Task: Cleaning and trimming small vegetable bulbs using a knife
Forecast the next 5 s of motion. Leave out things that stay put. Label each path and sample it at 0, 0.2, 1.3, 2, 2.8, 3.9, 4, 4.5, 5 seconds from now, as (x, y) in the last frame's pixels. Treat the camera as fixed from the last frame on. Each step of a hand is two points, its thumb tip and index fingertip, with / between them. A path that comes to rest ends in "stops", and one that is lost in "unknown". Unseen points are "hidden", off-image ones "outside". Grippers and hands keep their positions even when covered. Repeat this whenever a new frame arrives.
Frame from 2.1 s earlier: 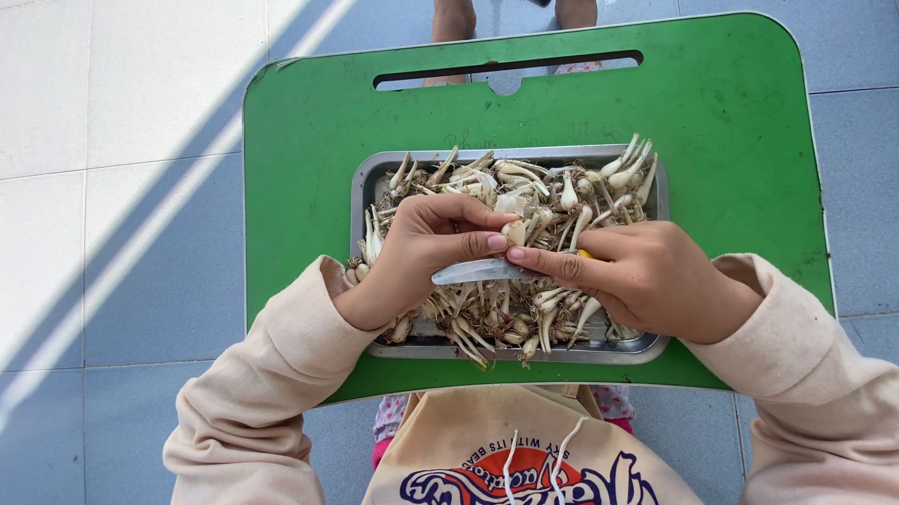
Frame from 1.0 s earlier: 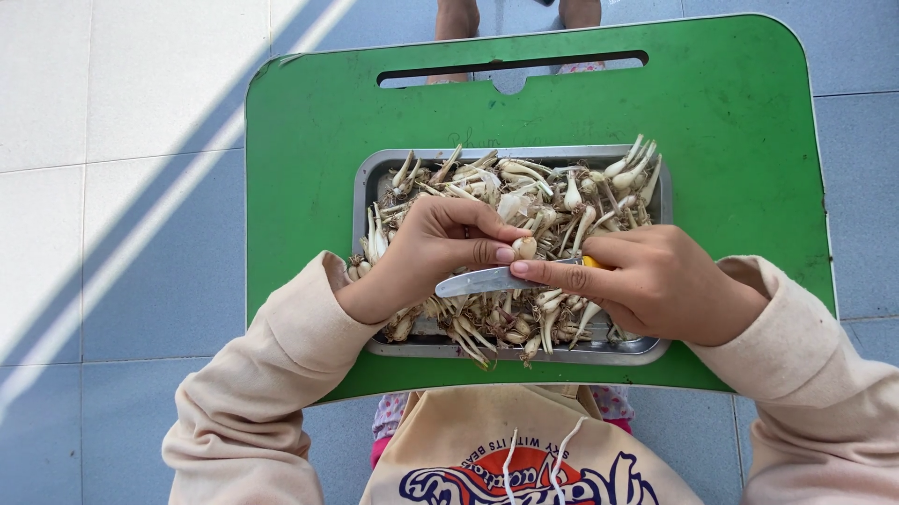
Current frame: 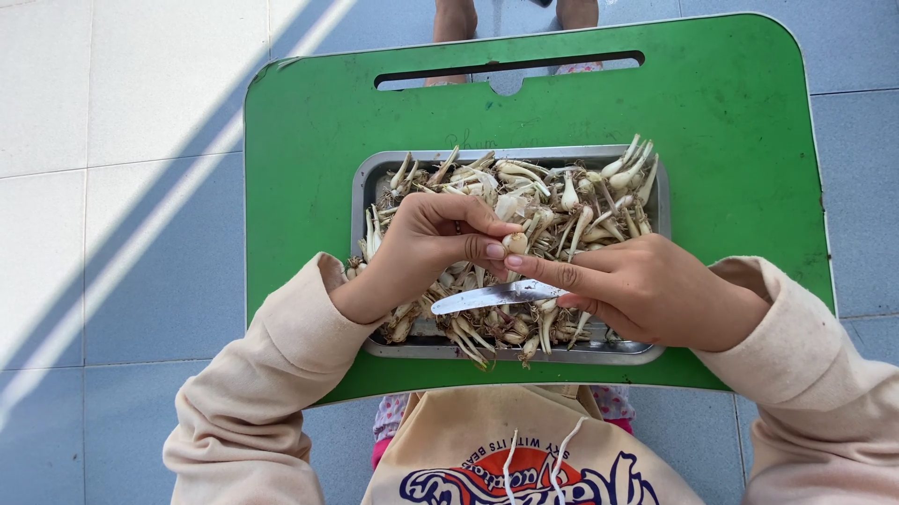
small knife with yellow handle: (531, 290) (530, 281) (531, 276) (550, 253) (526, 267) (526, 266) (525, 265) (541, 234) (527, 267)
small white vegetable bulb: (514, 244) (516, 247) (516, 246) (504, 218) (507, 240) stops
left hand: (505, 248)/(508, 232) (506, 250)/(511, 234) (505, 247)/(507, 232) (493, 224)/(500, 204) (501, 243)/(505, 232) (500, 245)/(505, 225) stops
right hand: (562, 295)/(510, 263) (570, 289)/(515, 267) (571, 284)/(518, 267) (586, 277)/(574, 199) (559, 278)/(525, 246) (559, 283)/(521, 247) (560, 279)/(521, 248) (584, 257)/(551, 218) (563, 281)/(524, 246)

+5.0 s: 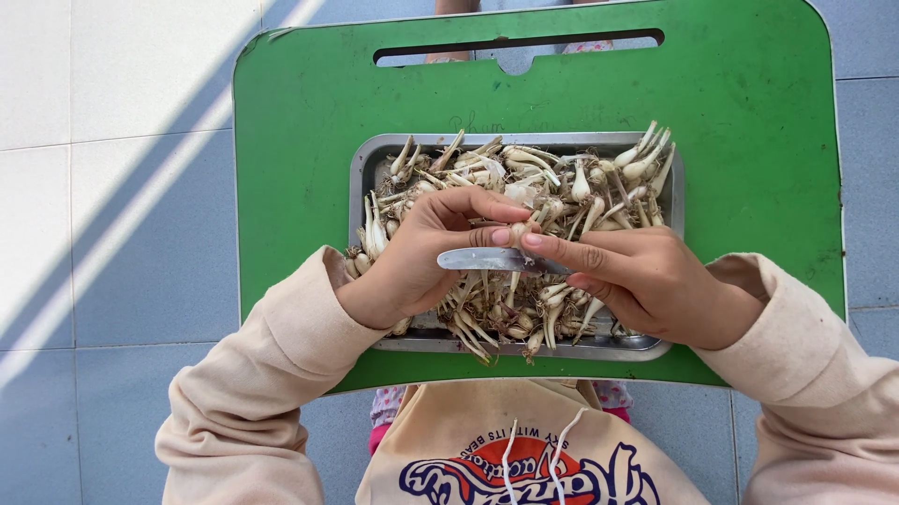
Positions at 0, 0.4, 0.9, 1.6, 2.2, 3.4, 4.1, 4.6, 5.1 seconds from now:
small knife with yellow handle: (538, 261) (548, 242) (559, 222) (557, 249) (557, 253) (546, 276) (546, 279) (550, 286) (544, 287)
small white vegetable bulb: (521, 237) (525, 234) (528, 236) (528, 232) (530, 236) (535, 257) (536, 264) stops
left hand: (510, 236)/(519, 216) (518, 259)/(532, 211) (518, 252)/(537, 216) (520, 242)/(532, 216) (522, 247)/(530, 225) (523, 261)/(533, 245) (536, 273)/(538, 254) (537, 256)/(547, 237) (529, 263)/(538, 247)
right hand: (575, 277)/(536, 240) (595, 261)/(551, 229) (608, 243)/(575, 210) (574, 272)/(562, 202) (580, 277)/(547, 227) (574, 295)/(546, 250) (565, 290)/(544, 252) (579, 291)/(553, 235) (572, 295)/(536, 259)

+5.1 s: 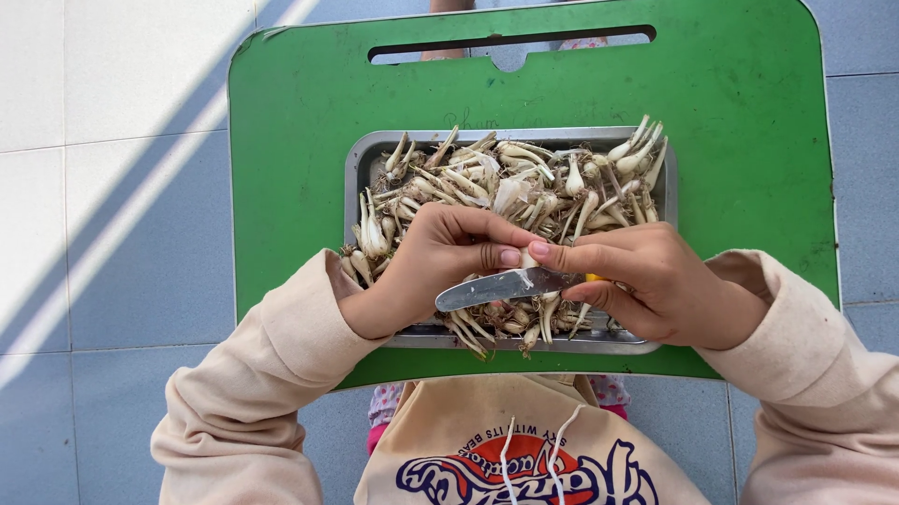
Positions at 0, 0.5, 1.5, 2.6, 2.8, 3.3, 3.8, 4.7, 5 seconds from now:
small knife with yellow handle: (538, 281) (553, 267) (542, 298) (529, 293) (525, 290) (526, 278) (556, 216) (543, 264) (546, 257)
small white vegetable bulb: (530, 260) (536, 255) (529, 279) (523, 272) (524, 269) (527, 258) (527, 238) (528, 234) (530, 241)
left hand: (523, 258)/(532, 242) (527, 257)/(539, 244) (524, 266)/(540, 259) (533, 261)/(543, 251) (529, 253)/(539, 248) (531, 258)/(541, 257) (523, 237)/(538, 218) (520, 226)/(529, 215) (526, 238)/(529, 228)
right hand: (566, 288)/(530, 253) (573, 281)/(544, 235) (578, 299)/(529, 267) (568, 292)/(534, 270) (564, 288)/(534, 268) (555, 282)/(535, 257) (579, 236)/(562, 187) (572, 268)/(533, 207) (565, 268)/(520, 226)

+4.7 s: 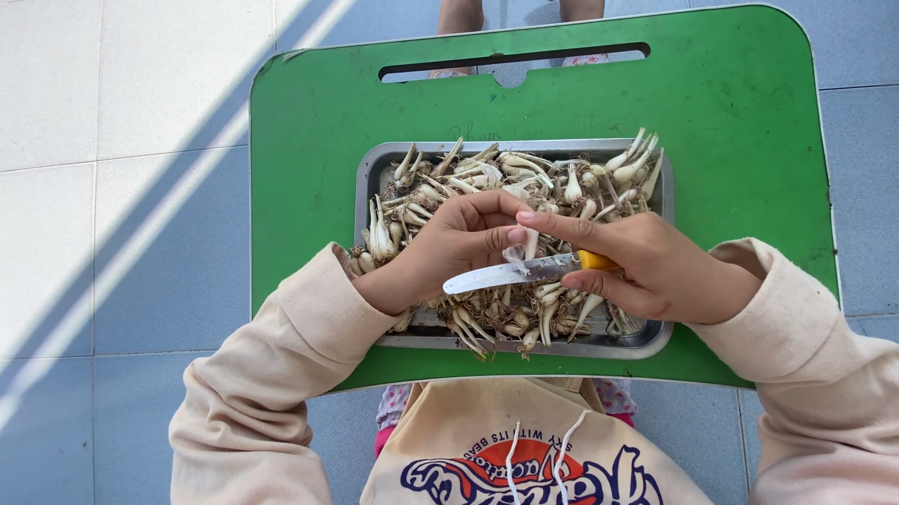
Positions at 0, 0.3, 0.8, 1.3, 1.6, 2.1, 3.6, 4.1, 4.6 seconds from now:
small knife with yellow handle: (542, 268) (543, 261) (553, 243) (542, 260) (538, 267) (534, 246) (540, 266) (536, 244) (560, 201)
small white vegetable bulb: (530, 240) (531, 247) (532, 230) (528, 236) (523, 230) (534, 231) (523, 220) (530, 218) (532, 230)
left hand: (521, 232)/(530, 222) (527, 244)/(530, 234) (523, 232)/(537, 220) (515, 236)/(528, 221) (514, 234)/(533, 219) (532, 265)/(553, 221) (521, 244)/(539, 202) (531, 249)/(551, 201) (530, 269)/(550, 215)
right hand: (570, 271)/(532, 214) (562, 271)/(519, 231) (578, 260)/(548, 196) (569, 276)/(536, 220) (564, 280)/(531, 243) (564, 262)/(536, 236) (566, 282)/(528, 241) (567, 257)/(530, 234) (592, 229)/(570, 188)

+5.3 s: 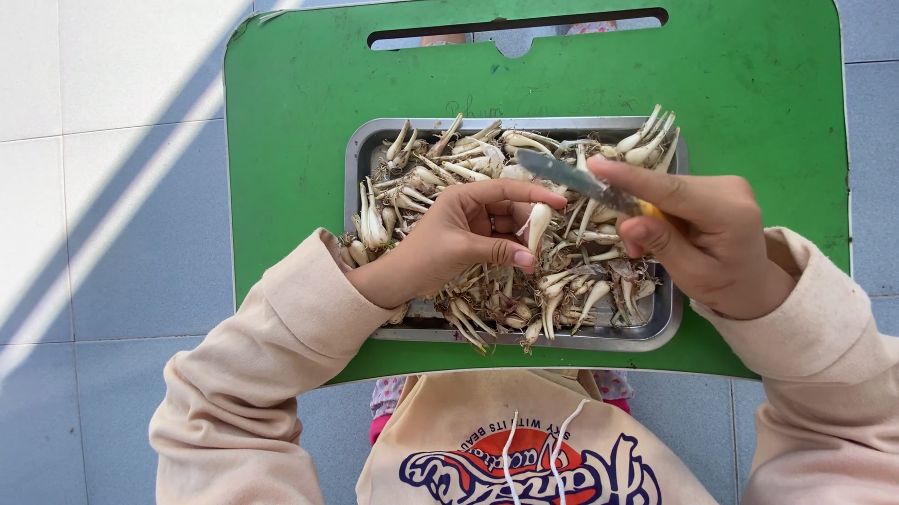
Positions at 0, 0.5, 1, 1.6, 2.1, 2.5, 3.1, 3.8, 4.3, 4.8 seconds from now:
small knife with yellow handle: (597, 189) (557, 229) (556, 232) (554, 229) (565, 198) (571, 238) (573, 194) (562, 209) (549, 248) (546, 244)
small white vegetable bulb: (538, 222) (539, 233) (538, 240) (536, 239) (545, 226) (540, 221) (540, 226) (531, 220) stops
left hand: (535, 264)/(556, 208) (533, 265)/(548, 209) (531, 260)/(549, 209) (534, 253)/(553, 207) (536, 264)/(552, 223) (537, 266)/(554, 209) (540, 263)/(552, 214) (527, 219)/(553, 189) (528, 246)/(554, 198) (531, 240)/(553, 199)
right hand: (622, 228)/(605, 166) (578, 252)/(543, 202) (580, 250)/(544, 204) (579, 245)/(542, 208) (600, 217)/(572, 179) (596, 253)/(566, 179) (603, 219)/(581, 176) (598, 232)/(566, 187) (569, 266)/(548, 195) (566, 258)/(545, 198)

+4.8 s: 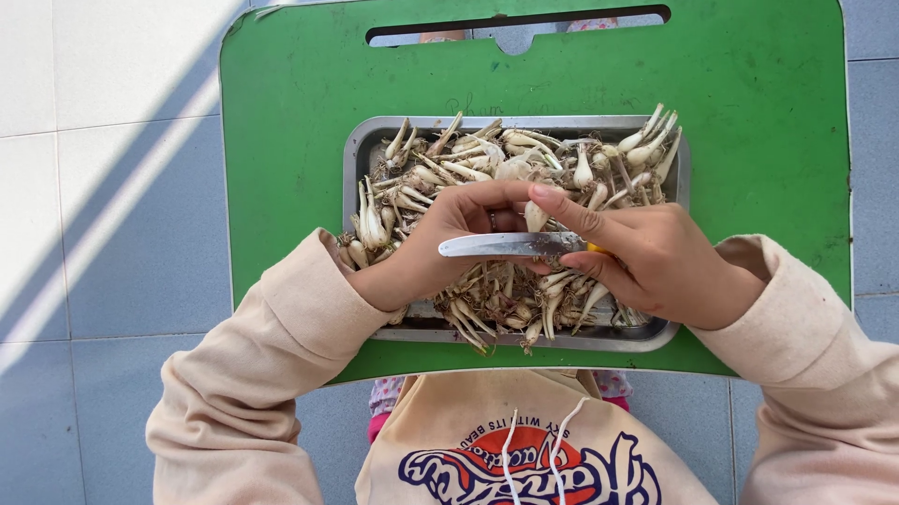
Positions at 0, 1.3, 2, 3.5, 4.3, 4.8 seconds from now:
small knife with yellow handle: (548, 244) (563, 211) (554, 227) (537, 243) (537, 238) (550, 223)
small white vegetable bulb: (535, 217) (538, 226) (538, 231) (519, 227) (524, 228) (527, 226)
left hand: (533, 240)/(555, 198) (534, 253)/(554, 217) (536, 250)/(557, 204) (541, 248)/(533, 235) (540, 258)/(535, 233) (532, 234)/(537, 225)
right hand: (568, 258)/(548, 198) (591, 232)/(562, 190) (583, 244)/(549, 201) (567, 256)/(526, 215) (567, 254)/(530, 218) (582, 246)/(542, 203)

